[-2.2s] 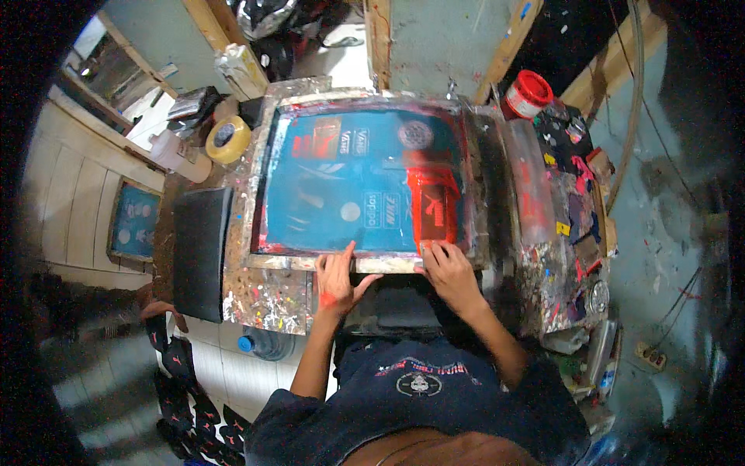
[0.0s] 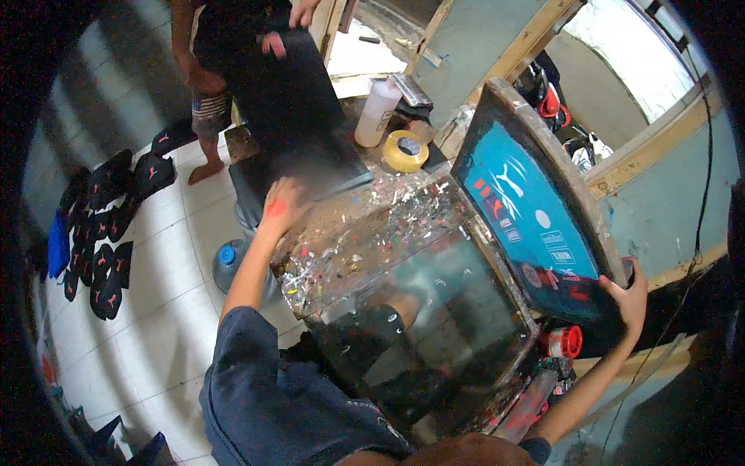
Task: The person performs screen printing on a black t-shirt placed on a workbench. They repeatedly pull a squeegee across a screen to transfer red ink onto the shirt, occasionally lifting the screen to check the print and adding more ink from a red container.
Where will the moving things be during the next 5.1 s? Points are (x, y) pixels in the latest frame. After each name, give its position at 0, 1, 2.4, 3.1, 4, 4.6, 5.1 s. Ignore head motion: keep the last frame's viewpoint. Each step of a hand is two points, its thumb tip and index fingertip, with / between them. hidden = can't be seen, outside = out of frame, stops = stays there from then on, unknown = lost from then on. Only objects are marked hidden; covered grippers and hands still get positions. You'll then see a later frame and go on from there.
wooden screen printing frame with blue mesh: (536, 210) (537, 221) (556, 228) (561, 240) (556, 220) (566, 235) (552, 244)
clear plastic sheet with red logo: (526, 408) (526, 408) hidden hidden (515, 355) (475, 337) (472, 334)
black fabric panel with logo: (305, 175) (301, 172) (408, 255) (429, 353) (451, 353) (447, 361) (447, 361)
left hand: (308, 203)/(302, 188) (314, 198)/(315, 173) (383, 231)/(399, 201) (414, 324)/(423, 294) (448, 366)/(479, 323) (449, 313)/(465, 287) (457, 313)/(449, 303)
right hand: (602, 279)/(622, 263) (601, 271)/(622, 253) (607, 262)/(628, 249) (609, 246)/(622, 242) (603, 251)/(622, 238) (615, 252)/(629, 249) (611, 250)/(622, 244)

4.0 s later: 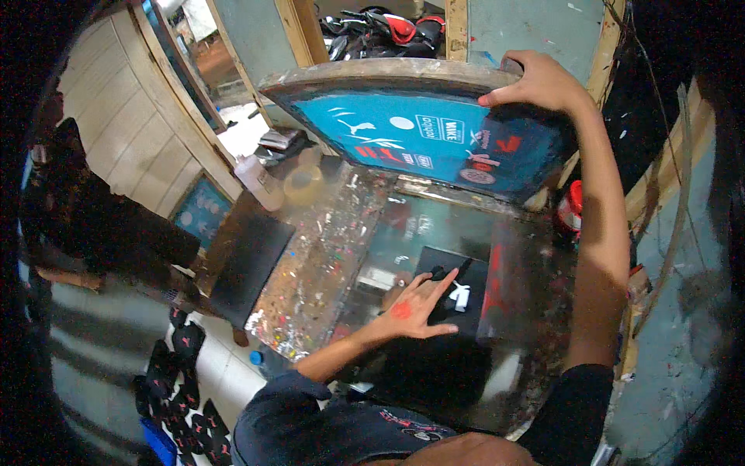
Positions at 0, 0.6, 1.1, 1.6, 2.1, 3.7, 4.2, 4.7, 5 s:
wooden screen printing frame with blue mesh: (419, 128) (430, 125) (421, 145) (420, 144) (418, 144) hidden hidden (414, 142) (417, 146)
clear plastic sheet with red logo: (498, 280) (461, 287) (457, 287) (459, 285) (459, 286) (459, 288) (459, 288) (459, 288) (474, 279)
black fabric panel with logo: (440, 320) (443, 329) (443, 329) (443, 329) (443, 329) (441, 331) (441, 331) (441, 332) (423, 381)
left hand: (455, 330)/(454, 271) (439, 278)/(435, 245) (447, 272)/(434, 268) (448, 276)/(436, 271) (442, 283)/(441, 265) (405, 348)/(432, 299) unknown

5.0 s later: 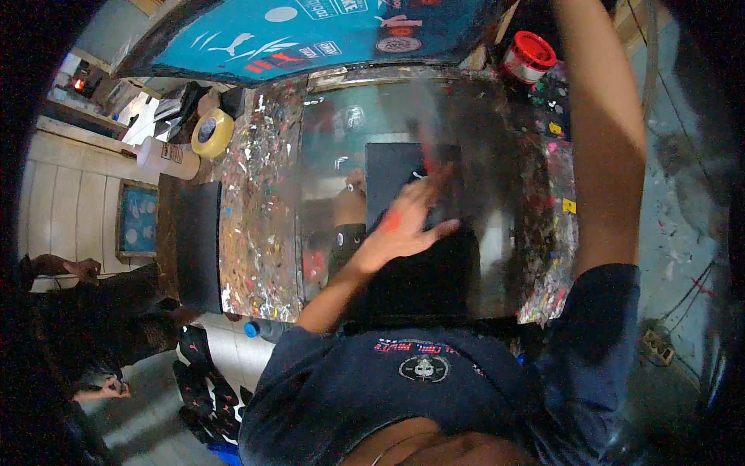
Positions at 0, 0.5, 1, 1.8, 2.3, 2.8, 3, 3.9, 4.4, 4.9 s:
wooden screen printing frame with blue mesh: (320, 35) (349, 156) (357, 164) (352, 160) stops
small ink-stained squeegee: hidden (432, 218) (428, 227) (429, 235) stops
red ink container: (527, 57) (527, 57) (527, 57) (532, 50) (522, 63) (441, 140) (437, 151) (369, 130) (372, 136) (373, 143)
ink-covered stirring stick: hidden hidden hidden (538, 54) (545, 57) (457, 133) (443, 145) (467, 163) (465, 165) (472, 165)
clear plastic sheet with red logo: (433, 157) (550, 153) stops
left hand: (448, 230)/(445, 178) (365, 258)/(344, 215) (368, 263)/(355, 234) (542, 77)/(522, 36) (519, 94)/(516, 42) (442, 163)/(418, 99) (435, 169)/(413, 113) (375, 153)/(355, 100) (379, 159)/(358, 105) (381, 167)/(380, 109)
right hand: outside (420, 252)/(421, 216) (415, 267)/(427, 234) (530, 53)/(536, 55) (550, 61)/(550, 54) (464, 147)/(468, 139) (457, 155)/(458, 154) (490, 165)/(489, 166) (483, 169)/(484, 167) (486, 176)/(488, 168)

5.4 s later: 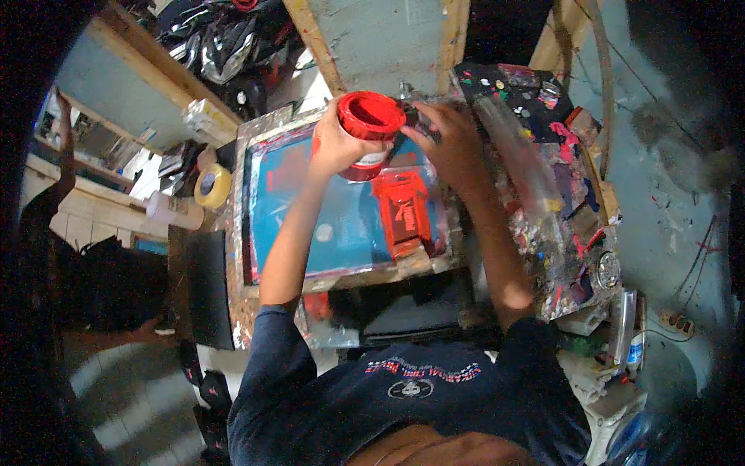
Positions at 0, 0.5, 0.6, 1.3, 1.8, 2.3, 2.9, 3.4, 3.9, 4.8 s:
wooden screen printing frame with blue mesh: (347, 207) (347, 207) (347, 207) (347, 207) (341, 205) (324, 189) (288, 105) (266, 104) (278, 99) (286, 105)
small ink-stained squeegee: (413, 259) (413, 259) (413, 259) (397, 188) (414, 255) (401, 218) hidden hidden hidden hidden
red ink container: (368, 134) (487, 60) (488, 66) (466, 73) stops
clear plastic sheet with red logo: (520, 161) (520, 161) (520, 161) (520, 161) (520, 161) (520, 161) (520, 161) (520, 161) (519, 147) (396, 200)
black fabric panel with logo: (407, 305) (407, 305) (407, 305) (407, 305) (407, 305) (407, 305) (406, 252) (238, 259) (221, 277) (221, 277)
left hand: (390, 143)/(356, 97) (501, 77)/(481, 46) (507, 82)/(487, 48) (347, 218)/(323, 193) (362, 295)/(338, 266) (333, 266)/(292, 233) (377, 207)/(363, 187) (204, 249)/(180, 252) (538, 221)/(543, 203) (378, 273)/(375, 217)
right hand: (410, 133)/(418, 111) (480, 265)/(490, 252) (466, 276)/(476, 259) (399, 197)/(399, 188) (421, 264)/(409, 249) (401, 254)/(391, 202) (337, 69)/outside (342, 56)/outside (329, 56)/outside (322, 33)/outside

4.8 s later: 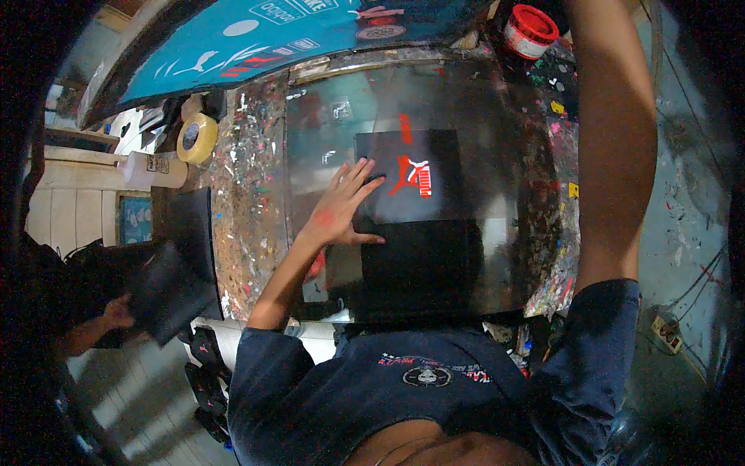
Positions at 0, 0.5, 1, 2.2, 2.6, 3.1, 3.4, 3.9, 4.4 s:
wooden screen printing frame with blue mesh: (285, 41) (281, 42) (278, 43) (333, 166) (337, 160) (330, 163) (269, 120) (271, 45) (297, 19)
small ink-stained squeegee: hidden hidden hidden (417, 189) (407, 136) (423, 224) hidden hidden hidden
clear plastic sheet with red logo: (411, 161) (410, 162) hidden (545, 163) stops
black fabric panel with logo: (411, 221) (412, 221) hidden (395, 313) (395, 313) (395, 313) (395, 313) (413, 218) (171, 277)

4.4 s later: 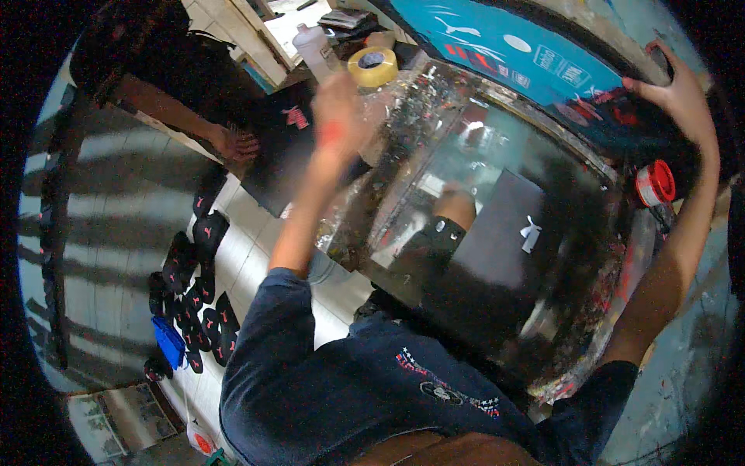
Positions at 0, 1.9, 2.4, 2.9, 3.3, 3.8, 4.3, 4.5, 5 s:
wooden screen printing frame with blue mesh: (541, 58) hidden hidden hidden (522, 78) (475, 171) stops
small ink-stained squeegee: hidden hidden hidden hidden hidden (519, 255) (557, 212) (555, 210) (541, 197)
clear plastic sheet with red logo: (629, 274) (530, 214) (528, 214) (526, 215) (595, 234) (629, 264) stops
black fabric panel with logo: (489, 256) (495, 259) (496, 259) (497, 258) (481, 301) stops
left hand: (384, 100)/(356, 79) (464, 251)/(502, 203) (465, 251)/(502, 202) (471, 248)/(503, 202) (551, 284)/(574, 235) (447, 263)/(446, 226) (449, 266)/(447, 233) (452, 269)/(449, 232) (446, 265)/(441, 227)

